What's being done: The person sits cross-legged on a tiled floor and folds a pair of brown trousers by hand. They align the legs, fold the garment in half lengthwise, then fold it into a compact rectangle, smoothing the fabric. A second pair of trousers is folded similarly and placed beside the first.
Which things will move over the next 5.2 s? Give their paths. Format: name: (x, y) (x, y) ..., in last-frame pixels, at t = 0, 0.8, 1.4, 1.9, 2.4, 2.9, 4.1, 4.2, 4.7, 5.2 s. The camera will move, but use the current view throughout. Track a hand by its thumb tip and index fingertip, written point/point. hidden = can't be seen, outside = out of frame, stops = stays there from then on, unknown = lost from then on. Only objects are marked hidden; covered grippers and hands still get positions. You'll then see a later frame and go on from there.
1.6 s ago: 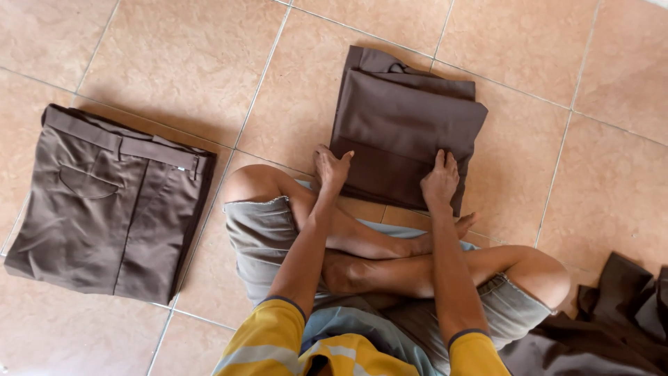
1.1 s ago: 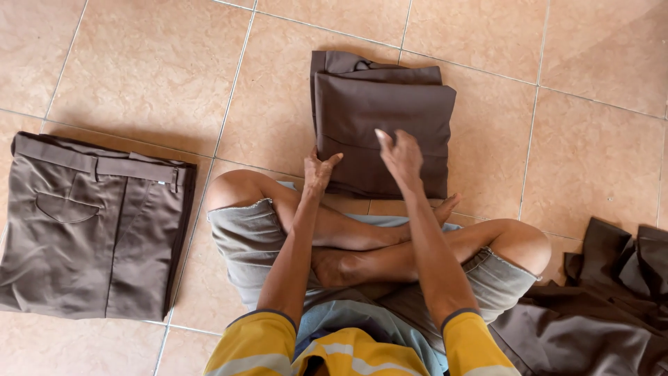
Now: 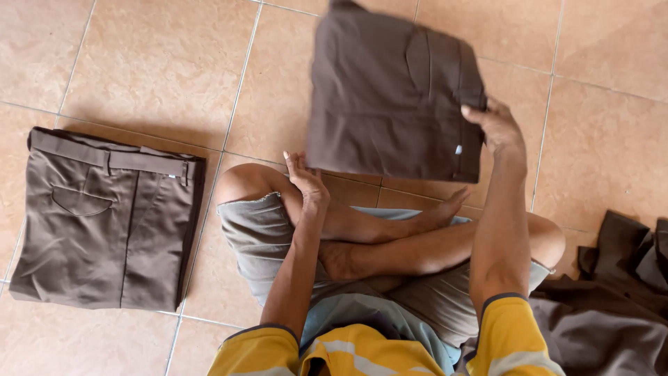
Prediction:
brown trousers: (395, 96) (401, 110) (391, 114) (391, 113) (390, 113) (389, 114) (386, 112) (381, 111) stops
left hand: (288, 153)/(293, 154) (382, 177)/(372, 179) (344, 163)/(338, 161) (341, 166)/(328, 159) (330, 168)/(329, 170) (330, 164)/(320, 161) (313, 152)/(307, 156) (308, 149)/(303, 153) (299, 155)/(291, 151) (310, 154)/(299, 149)
right hand: (459, 111)/(471, 95) (418, 161)/(432, 136) (394, 196)/(416, 157) (397, 192)/(416, 156) (394, 192)/(416, 157) (390, 192)/(415, 157) (409, 163)/(418, 155) (416, 162)/(426, 152) (417, 168)/(426, 175) (416, 171)/(429, 170)

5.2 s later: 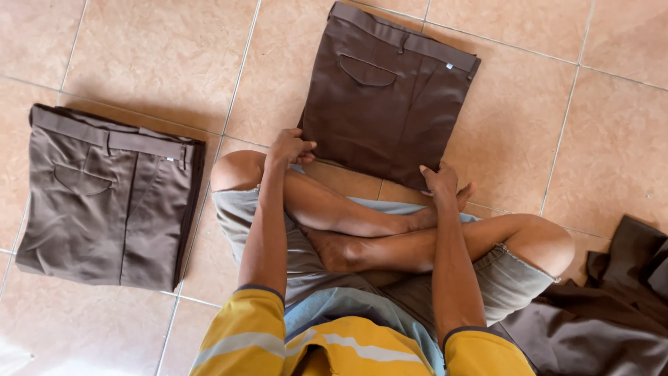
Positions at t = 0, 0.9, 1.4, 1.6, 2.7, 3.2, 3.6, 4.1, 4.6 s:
brown trousers: (386, 99) (360, 97) (367, 94) (378, 106) (389, 112) (390, 106) stops
left hand: (313, 141)/(303, 135) (276, 113)/(268, 120) (275, 78)/(248, 64) (293, 104)/(276, 93) (334, 127)/(315, 106) (313, 65)/(313, 62) (313, 61)/(317, 56) (317, 58)/(316, 51) (314, 62)/(308, 58)
right hand: (421, 164)/(436, 163) (405, 143)/(414, 148) (423, 141)/(456, 129) (433, 141)/(464, 144) (364, 144)/(384, 127) stops

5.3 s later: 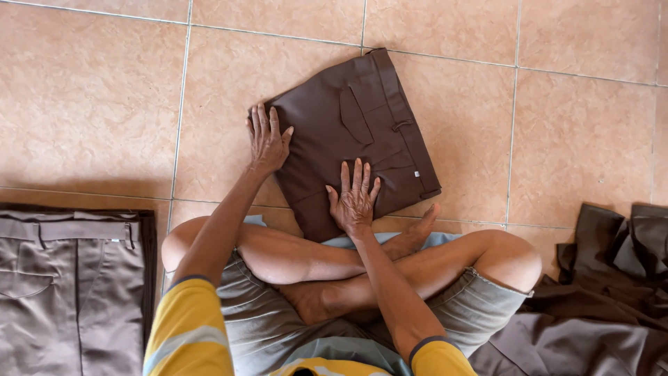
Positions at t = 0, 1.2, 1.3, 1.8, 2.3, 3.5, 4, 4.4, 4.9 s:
brown trousers: (347, 142) (323, 145) (322, 147) (319, 146) (331, 150) (336, 139) (331, 143) (226, 174) outside
left hand: (292, 126)/(272, 107) (289, 165)/(266, 143) (290, 165)/(265, 143) (286, 162)/(261, 142) (317, 177)/(282, 147) (275, 149)/(242, 137) (282, 150)/(265, 133) (175, 194)/(175, 181) outside
right hand: (327, 187)/(344, 163) (386, 168)/(396, 167) (384, 168)/(400, 156) (368, 167)/(393, 153) (365, 173)/(390, 150) (385, 155)/(413, 157) (393, 140)/(401, 136) (319, 106)/(320, 105) outside

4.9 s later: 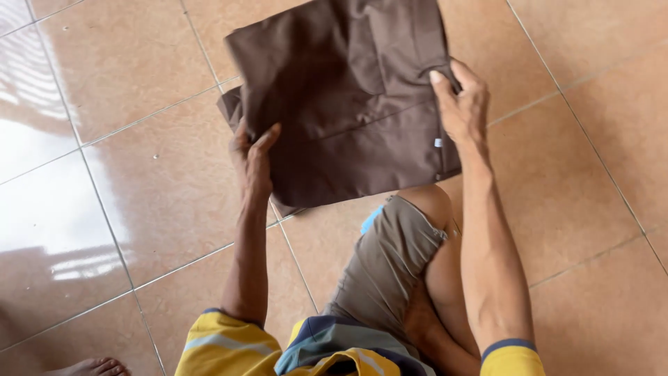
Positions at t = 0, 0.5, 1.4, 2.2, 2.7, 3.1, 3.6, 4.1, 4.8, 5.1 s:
brown trousers: (350, 99) (305, 115) (302, 125) stops
brown trousers: hidden hidden hidden outside outside outside outside outside (589, 347) (610, 328)
left hand: (283, 125)/(273, 111) (253, 158)/(251, 159) (363, 144)/(333, 124) outside outside outside outside outside (505, 263)/(483, 231) (546, 279)/(528, 248)
right hand: (438, 72)/(443, 60) (376, 118)/(381, 90) (475, 136)/(503, 124) outside outside outside outside outside (562, 348)/(617, 371) (572, 294)/(594, 299)

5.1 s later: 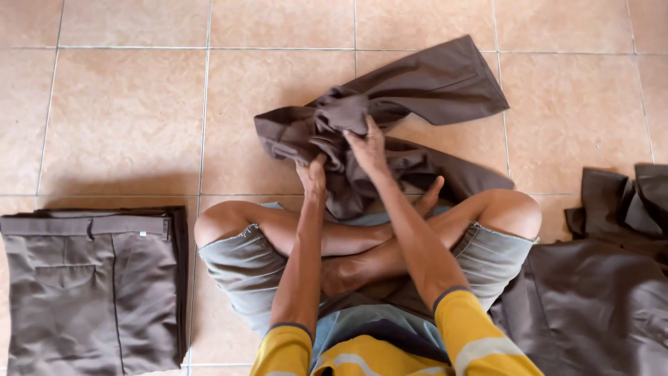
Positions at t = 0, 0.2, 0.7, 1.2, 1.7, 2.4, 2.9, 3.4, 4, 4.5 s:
brown trousers: (360, 131) (342, 130) (327, 129) (313, 144) (339, 149) (317, 127) (305, 129) (311, 125) (323, 120) (319, 122)
left hand: (327, 146)/(305, 142) (297, 128)/(293, 117) (330, 169)/(284, 155) (303, 170)/(310, 161) (282, 136)/(288, 116) (285, 167)/(291, 143) (289, 154)/(286, 152) (323, 105)/(322, 102) (348, 184)/(324, 141) (337, 179)/(324, 153)
right hand: (348, 131)/(359, 118) (305, 146)/(322, 124) (359, 141)/(383, 107) (325, 223)/(324, 216) (378, 147)/(379, 138) (357, 185)/(355, 182) (381, 154)/(383, 142) (344, 165)/(348, 164) (389, 140)/(393, 158) (369, 164)/(368, 157)

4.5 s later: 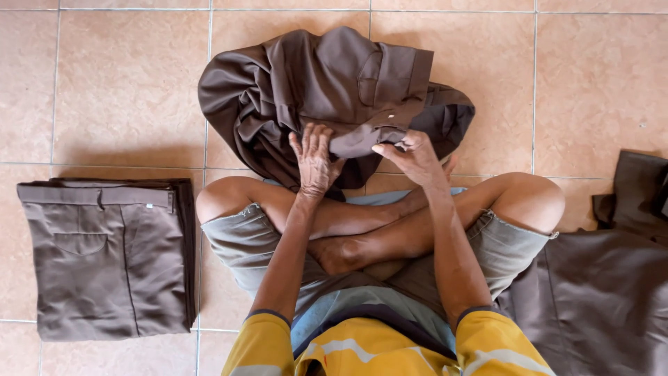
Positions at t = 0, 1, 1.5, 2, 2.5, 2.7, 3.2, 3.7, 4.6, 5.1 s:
brown trousers: (324, 102) (324, 101) (325, 101) (324, 105) (317, 108) (317, 108) (309, 109) (313, 106) (323, 97) (308, 102)
left hand: (345, 161)/(332, 133) (366, 156)/(344, 114) (382, 146)/(386, 130) (363, 136)/(364, 132) (251, 128)/(248, 134) (251, 129)/(245, 139) (255, 131)/(252, 135) (263, 78)/(259, 79) (405, 122)/(414, 114) (368, 109)/(367, 96)
right hand: (377, 149)/(376, 142) (392, 145)/(396, 149) (389, 145)/(389, 137) (395, 133)/(386, 117) (423, 173)/(409, 139) (423, 160)/(412, 131) (403, 166)/(397, 153) (434, 109)/(432, 133) (414, 140)/(415, 129) (384, 148)/(391, 137)

